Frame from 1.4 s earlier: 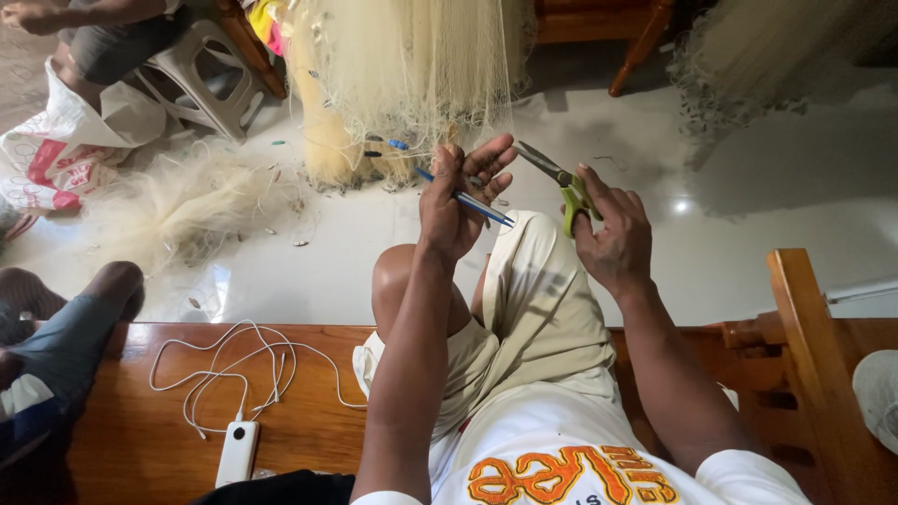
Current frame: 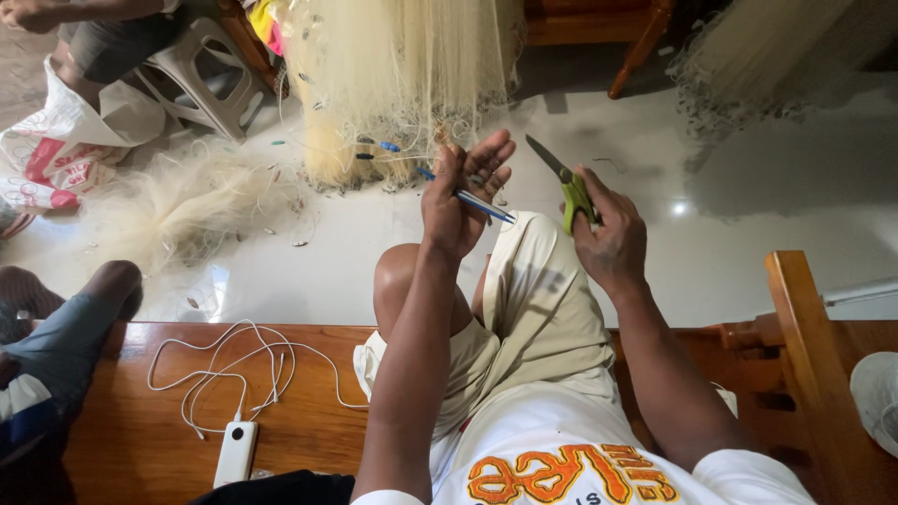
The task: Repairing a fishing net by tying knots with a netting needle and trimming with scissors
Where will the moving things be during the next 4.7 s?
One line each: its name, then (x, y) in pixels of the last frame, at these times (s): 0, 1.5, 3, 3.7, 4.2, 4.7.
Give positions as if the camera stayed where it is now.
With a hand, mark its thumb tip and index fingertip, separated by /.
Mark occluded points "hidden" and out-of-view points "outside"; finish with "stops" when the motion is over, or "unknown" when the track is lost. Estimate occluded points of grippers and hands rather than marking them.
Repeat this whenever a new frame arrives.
green-handled scissors: (568, 180) (550, 352) stops
blue netting needle: (469, 198) (547, 163) (572, 228) (577, 182) (556, 172) (630, 123)
left hand: (442, 148)/(465, 158) (513, 181)/(489, 144) (458, 173)/(472, 171) (525, 185)/(512, 166) (568, 186)/(545, 177) (522, 179)/(485, 190)
right hand: (576, 212)/(581, 165) (556, 178)/(548, 164) (579, 222)/(579, 214) (579, 177)/(582, 172) (550, 170)/(556, 160) (641, 119)/(642, 111)

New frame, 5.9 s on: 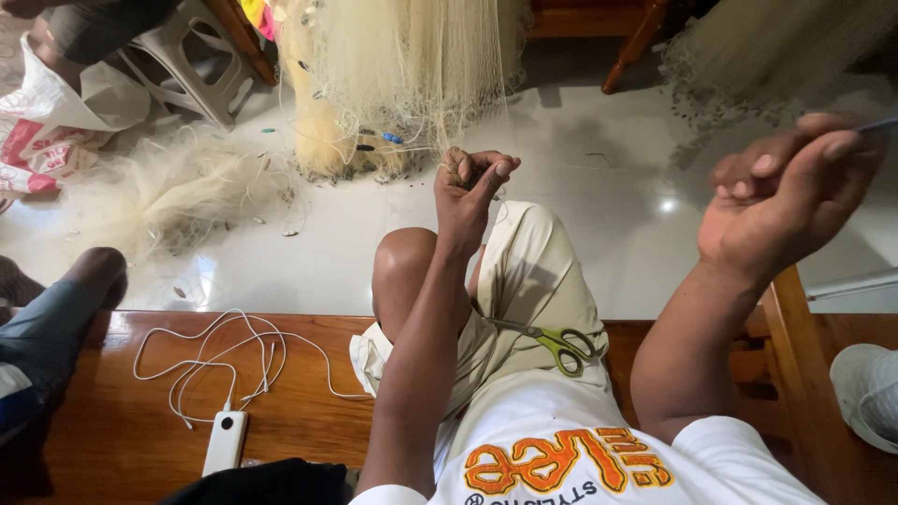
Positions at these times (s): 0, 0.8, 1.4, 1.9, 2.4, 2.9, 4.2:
blue netting needle: (859, 129) (586, 90) (759, 77) (771, 90) (543, 160) (537, 136) (516, 138)
pale nylon fishing net: (422, 74) (430, 72) (408, 73) (403, 76) (409, 76) (410, 77) (396, 78)
left hand: (504, 166)/(464, 178) (552, 197)/(507, 183) (489, 163)/(460, 186) (488, 162)/(460, 186) (503, 161)/(468, 180) (488, 161)/(481, 137) (434, 155)/(437, 157)
right hand: (840, 132)/(806, 140) (617, 86)/(556, 96) (789, 75)/(721, 75) (796, 89)/(735, 91) (511, 169)/(516, 140) (505, 144)/(507, 144) (492, 142)/(491, 149)

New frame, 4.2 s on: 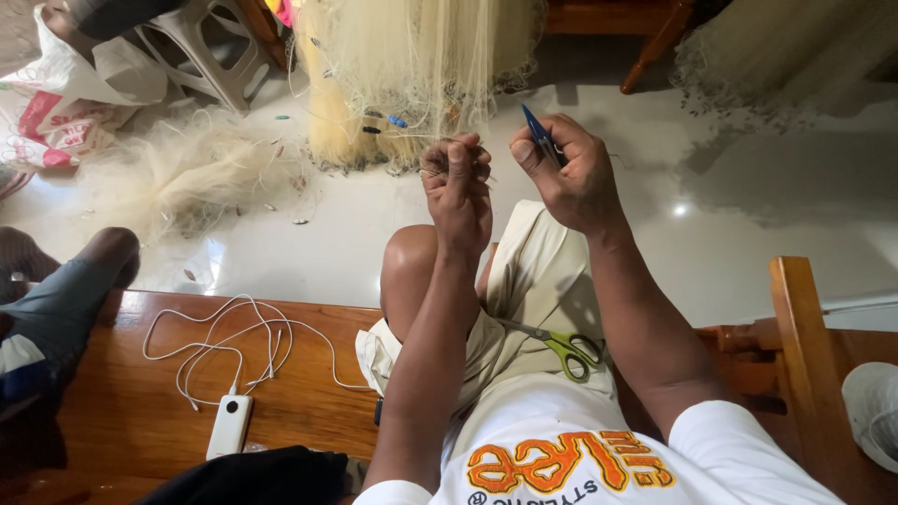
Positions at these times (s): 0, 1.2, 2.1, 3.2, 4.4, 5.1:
blue netting needle: (542, 136) (530, 133) (532, 133) (517, 142) (485, 158) (524, 154)
left hand: (454, 150)/(458, 153) (493, 156)/(479, 168) (497, 156)/(480, 168) (481, 162)/(459, 175) (484, 155)/(487, 151) (492, 137)/(469, 149)
right hand: (517, 140)/(515, 146) (504, 147)/(500, 160) (508, 149)/(504, 163) (510, 131)/(518, 136) (471, 179)/(455, 179) (522, 153)/(512, 141)

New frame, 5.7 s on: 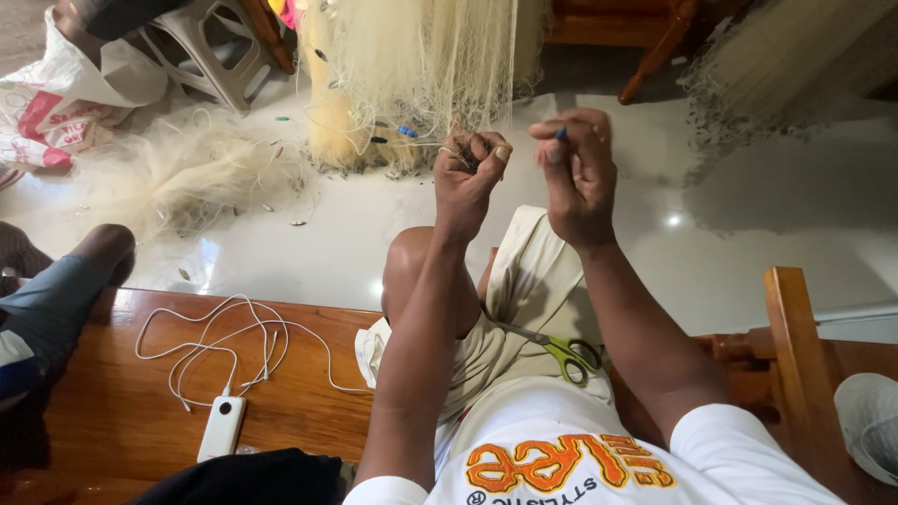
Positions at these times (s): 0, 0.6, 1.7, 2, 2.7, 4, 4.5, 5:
blue netting needle: (563, 137) (604, 202) (554, 263) (533, 154) (505, 150) (560, 158) (579, 211) (553, 226)
left hand: (506, 147)/(485, 157) (504, 147)/(480, 158) (496, 165)/(469, 153) (485, 163)/(466, 158) (459, 147)/(478, 155) (493, 169)/(484, 163) (514, 164)/(481, 161) (501, 144)/(474, 156)
right hand: (556, 146)/(535, 124) (592, 198)/(576, 198) (532, 278)/(527, 273) (537, 149)/(531, 147) (509, 143)/(511, 128) (560, 173)/(552, 161) (552, 230)/(539, 210) (520, 217)/(502, 216)

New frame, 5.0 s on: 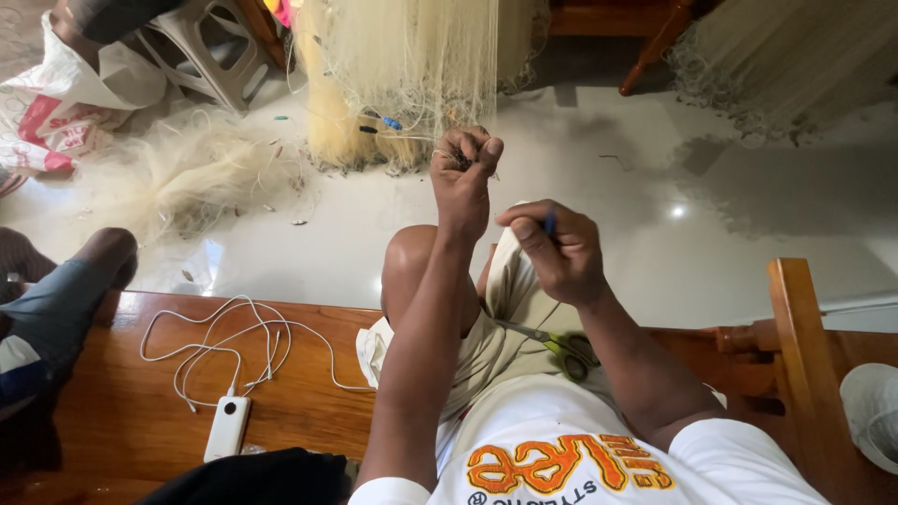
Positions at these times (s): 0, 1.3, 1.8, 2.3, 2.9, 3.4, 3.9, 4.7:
blue netting needle: (549, 224) (486, 171) (546, 148) (540, 194) (611, 190) (608, 180) (523, 152) (516, 124)
left hand: (496, 141)/(469, 154) (466, 148)/(488, 153) (497, 155)/(476, 156) (495, 160)/(474, 166) (501, 156)/(470, 176) (474, 145)/(460, 169) (475, 148)/(473, 149) (506, 152)/(510, 149)
right hand: (516, 216)/(497, 215) (499, 161)/(489, 153) (541, 162)/(543, 146) (517, 198)/(511, 188) (573, 195)/(556, 189) (579, 177)/(560, 175) (524, 144)/(515, 138) (520, 130)/(524, 96)

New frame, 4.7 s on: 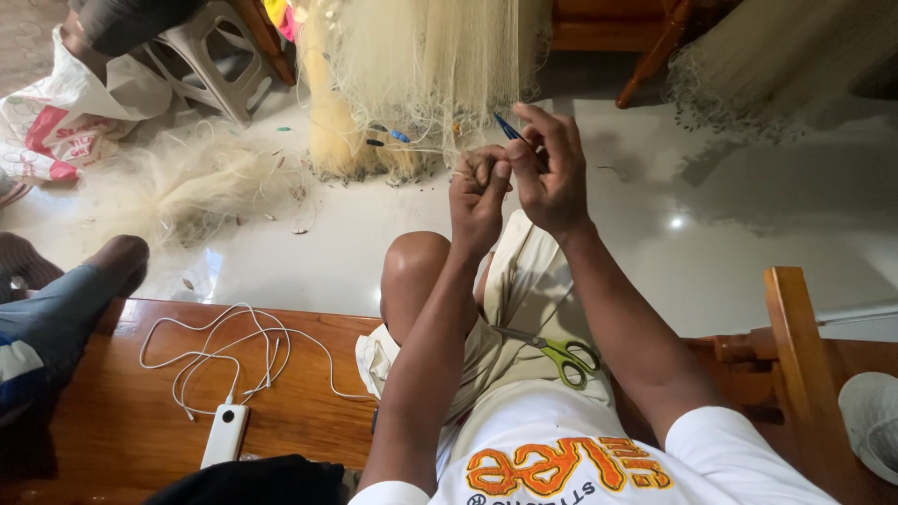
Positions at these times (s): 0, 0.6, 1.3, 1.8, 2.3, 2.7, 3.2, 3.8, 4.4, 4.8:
blue netting needle: (514, 135) (776, 161) (547, 180) (518, 169) (630, 148) (543, 239) (528, 263) (556, 251) (582, 230) (539, 229)
left hand: (504, 161)/(508, 158) (512, 163)/(506, 176) (474, 154)/(467, 176) (461, 151)/(471, 170) (479, 161)/(461, 176) (476, 171)/(464, 186) (487, 176)/(475, 190) (506, 159)/(499, 142) (469, 153)/(480, 157) (497, 160)/(469, 156)
right hand: (517, 140)/(521, 108) (830, 162)/(830, 158) (537, 174)/(531, 167) (514, 159)/(510, 162) (626, 150)/(609, 161) (522, 244)/(517, 238) (511, 262)/(501, 254) (530, 237)/(516, 232) (556, 224)/(547, 220) (523, 244)/(514, 213)

